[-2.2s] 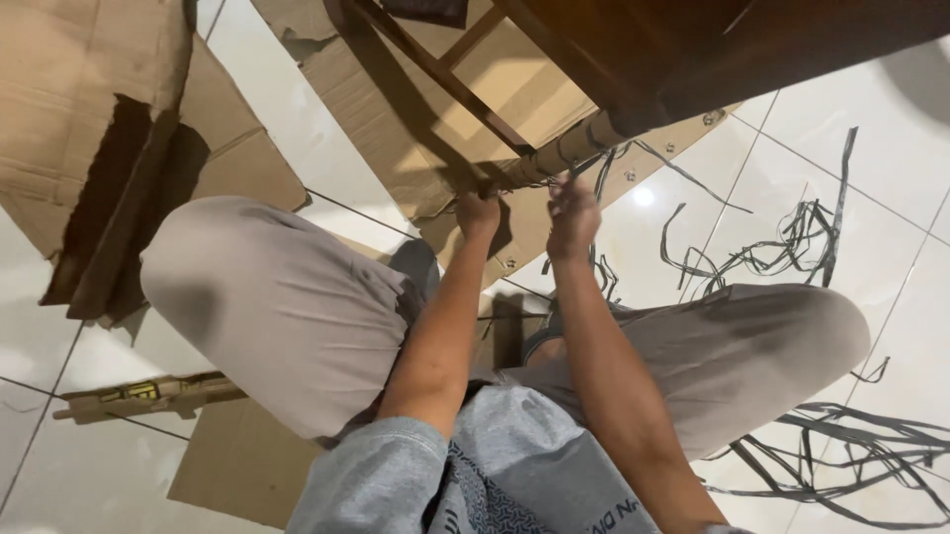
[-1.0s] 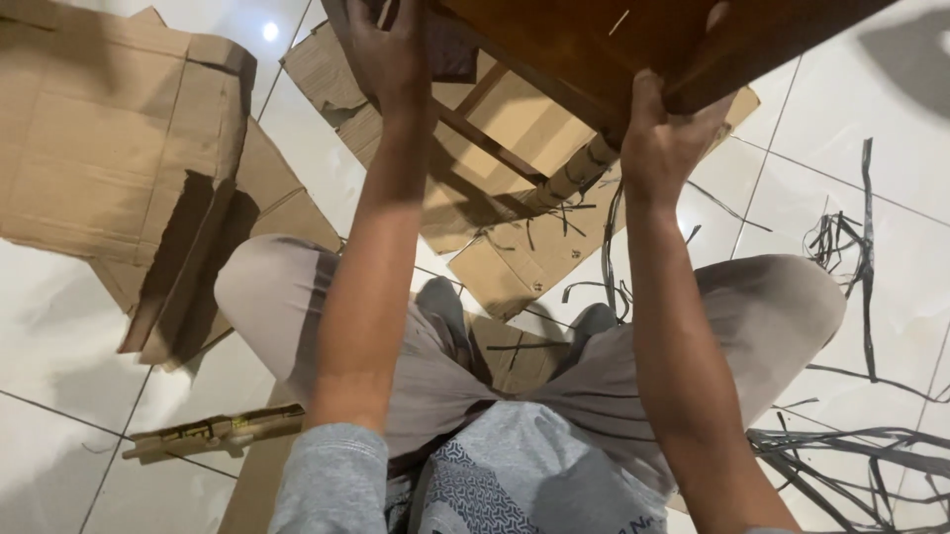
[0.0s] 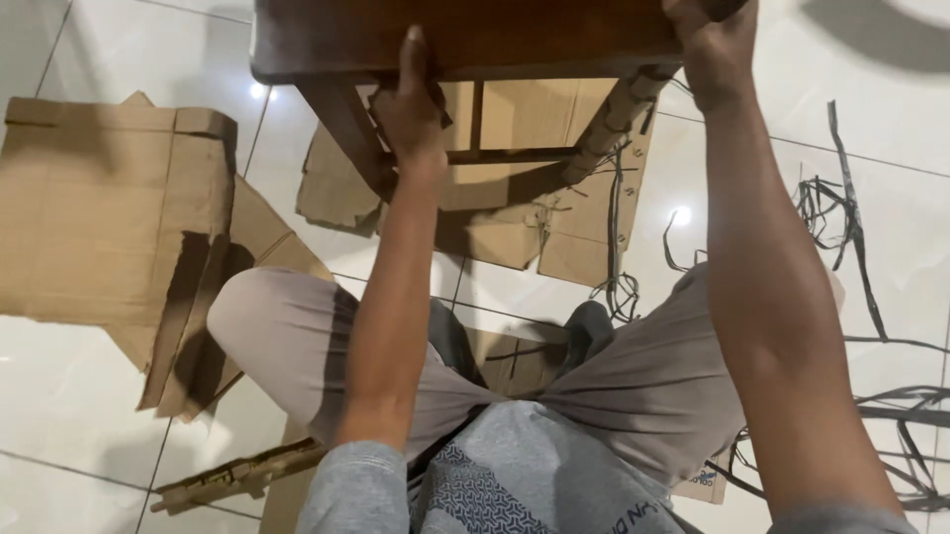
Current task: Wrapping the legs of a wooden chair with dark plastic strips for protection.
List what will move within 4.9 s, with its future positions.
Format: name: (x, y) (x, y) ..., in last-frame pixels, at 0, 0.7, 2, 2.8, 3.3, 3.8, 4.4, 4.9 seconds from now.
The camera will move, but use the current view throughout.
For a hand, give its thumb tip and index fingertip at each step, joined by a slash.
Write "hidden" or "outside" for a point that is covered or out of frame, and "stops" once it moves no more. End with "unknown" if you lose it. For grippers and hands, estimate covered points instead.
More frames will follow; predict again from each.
wooden chair: (482, 44) (510, 50) (542, 74) (570, 52) stops
folded cardboard strip with yellow print: (242, 475) (242, 475) (242, 475) (242, 475) (242, 475) (242, 475) (239, 452) (83, 426)
left hand: (413, 40)/(438, 92) (392, 83)/(403, 120) (477, 186)/(474, 210) (416, 275)/(414, 278) (417, 268)/(417, 273) (299, 287)/(306, 285) (300, 428)/(286, 455) (181, 425)/(163, 434)
right hand: (669, 8)/outside (706, 23)/outside (624, 113)/(639, 109) (455, 292)/(461, 277) (456, 289)/(463, 279) (370, 321)/(366, 303) (313, 333)/(309, 324) (336, 301)/(336, 292)

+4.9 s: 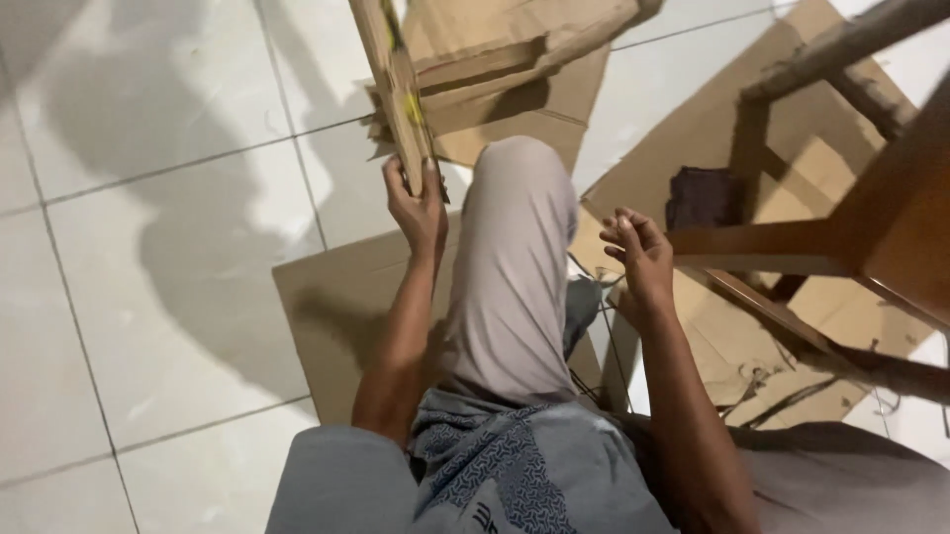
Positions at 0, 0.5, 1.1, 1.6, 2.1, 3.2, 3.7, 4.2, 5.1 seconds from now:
folded cardboard strip with yellow print: (398, 89) (702, 216) (727, 341) (715, 330) (736, 322) (731, 300) (743, 287) (773, 295) (730, 278)
left hand: (431, 165)/(409, 154) (640, 333)/(627, 321) (720, 378)/(720, 334) (741, 330)/(703, 316) (729, 294)/(695, 291) (721, 290)/(716, 290) (764, 303)/(747, 297) (750, 304)/(786, 282) (744, 298)/(746, 280)
right hand: (624, 222)/(621, 212) (767, 260)/(757, 221) (741, 355)/(740, 356) (757, 364)/(758, 347) (782, 379)/(804, 367) (819, 344)/(834, 344) (826, 332)/(855, 338) (851, 345)/(882, 334) (822, 340)/(815, 331)

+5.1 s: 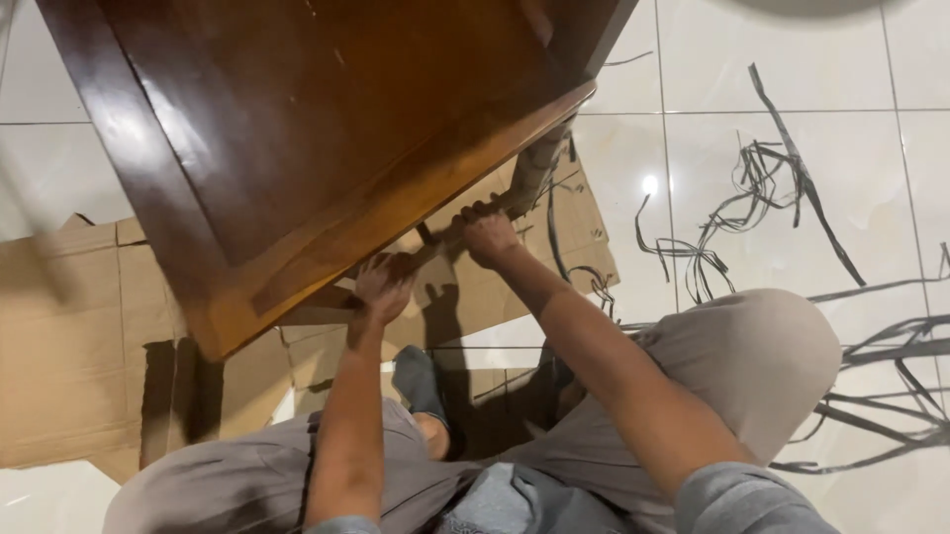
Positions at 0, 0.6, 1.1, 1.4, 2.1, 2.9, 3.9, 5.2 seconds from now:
folded cardboard strip with yellow print: (433, 249) (448, 246) (446, 251) (446, 251) (446, 251) (446, 251) (447, 255) (451, 271)
short dark plastic strip: (653, 245) (653, 245) (653, 245) (653, 245) (616, 231) (530, 260) (540, 191) (522, 230)
left hand: (419, 274)/(410, 264) (484, 245)/(479, 230) (571, 280)/(577, 270) (572, 294)/(582, 287) (558, 276)/(562, 270) (525, 250)/(520, 246) (495, 225)/(487, 212) (513, 230)/(507, 240)
right hand: (466, 232)/(465, 228) (497, 234)/(495, 222) (604, 280)/(617, 262) (647, 288)/(657, 279) (611, 273)/(614, 259) (539, 264)/(538, 270) (552, 178)/(570, 147) (531, 226)/(531, 228)

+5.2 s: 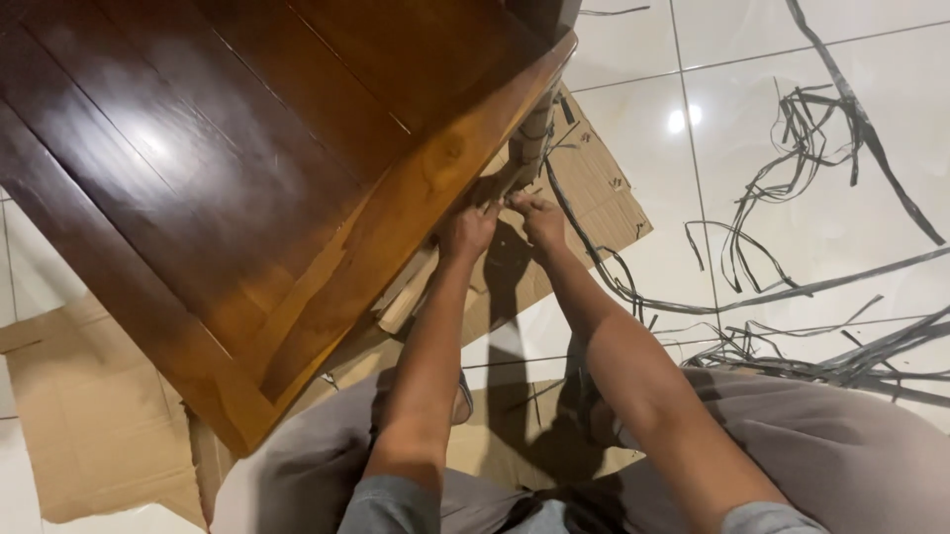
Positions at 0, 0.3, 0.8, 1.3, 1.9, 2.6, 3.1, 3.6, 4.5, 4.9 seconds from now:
folded cardboard strip with yellow print: (430, 264) (424, 286) (424, 294) (420, 285) (424, 275) stops
left hand: (489, 212)/(487, 221) (506, 203)/(491, 222) (502, 203)/(482, 215) (489, 202)/(479, 215) (502, 197)/(489, 210) (506, 201)/(494, 205) (504, 189)/(488, 213) (502, 202)/(489, 224) (475, 206)/(468, 212) (488, 202)/(482, 209)
right hand: (512, 201)/(514, 201) (517, 186)/(513, 196) (510, 194)/(515, 194) (521, 199)/(517, 200) (514, 203)/(511, 200) (518, 185)/(525, 182) (511, 195)/(511, 197) (520, 184)/(521, 190) (528, 198)/(528, 203) (523, 194)/(525, 194)

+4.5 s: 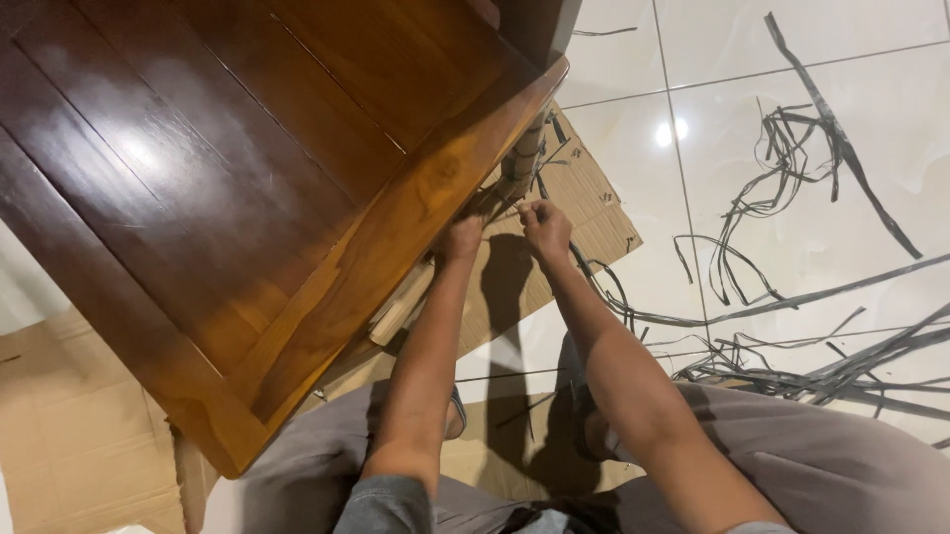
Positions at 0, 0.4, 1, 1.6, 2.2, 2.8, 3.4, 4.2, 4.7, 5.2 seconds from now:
folded cardboard strip with yellow print: (416, 285) (414, 286) (412, 290) (412, 292) (413, 293) (413, 295) (414, 296) (411, 284) (412, 275) (414, 247)
short dark plastic strip: (505, 211) (504, 211) (497, 206) (499, 209) (498, 208) (495, 214) (499, 212) (498, 212) (492, 196) (492, 196)
left hand: (469, 217)/(462, 223) (482, 213)/(476, 220) (483, 224)/(491, 213) (481, 228)/(489, 218) (485, 225)/(488, 214) (488, 222)/(485, 224) (489, 224)/(493, 216) (482, 201)/(467, 208) (505, 201)/(488, 183) (515, 221)/(497, 192)
right hand: (523, 210)/(523, 215) (519, 207)/(521, 207) (499, 210)/(499, 203) (506, 202)/(504, 207) (504, 207)/(510, 204) (500, 217)/(502, 211) (504, 211)/(503, 207) (506, 226)/(506, 231) (532, 240)/(533, 245) (628, 262)/(637, 257)

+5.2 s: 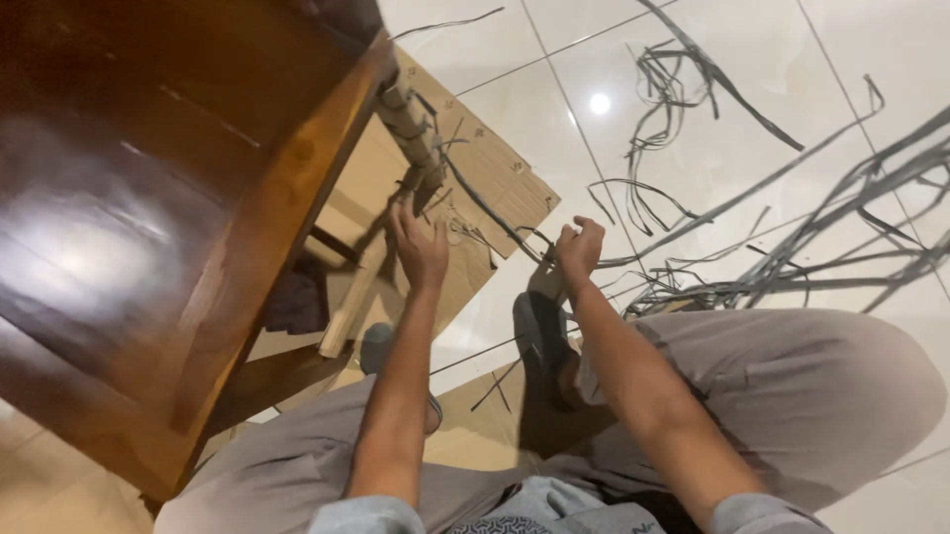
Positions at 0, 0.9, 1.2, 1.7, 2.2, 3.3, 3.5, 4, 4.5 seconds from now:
folded cardboard strip with yellow print: (367, 270) (366, 254) (366, 254) (366, 254) (364, 253) (399, 285) (400, 285) (387, 284) (383, 278)
short dark plastic strip: (616, 185) (514, 226) (477, 256) (467, 256) (428, 249) (395, 239) (396, 244) (399, 248) (391, 245)
left hand: (442, 218)/(415, 196) (488, 243)/(487, 242) (462, 241)/(471, 242) (475, 284)/(478, 285) (370, 245)/(356, 228) (387, 236)/(379, 239) (381, 240)/(378, 243) (385, 240)/(380, 226) (395, 236)/(383, 239)
right hand: (567, 227)/(575, 220) (508, 257)/(501, 246) (485, 279)/(486, 274) (469, 224)/(465, 227) (451, 251)/(464, 254) (397, 247)/(405, 250) (402, 245)/(407, 247) (408, 248)/(407, 239) (403, 245)/(396, 237)

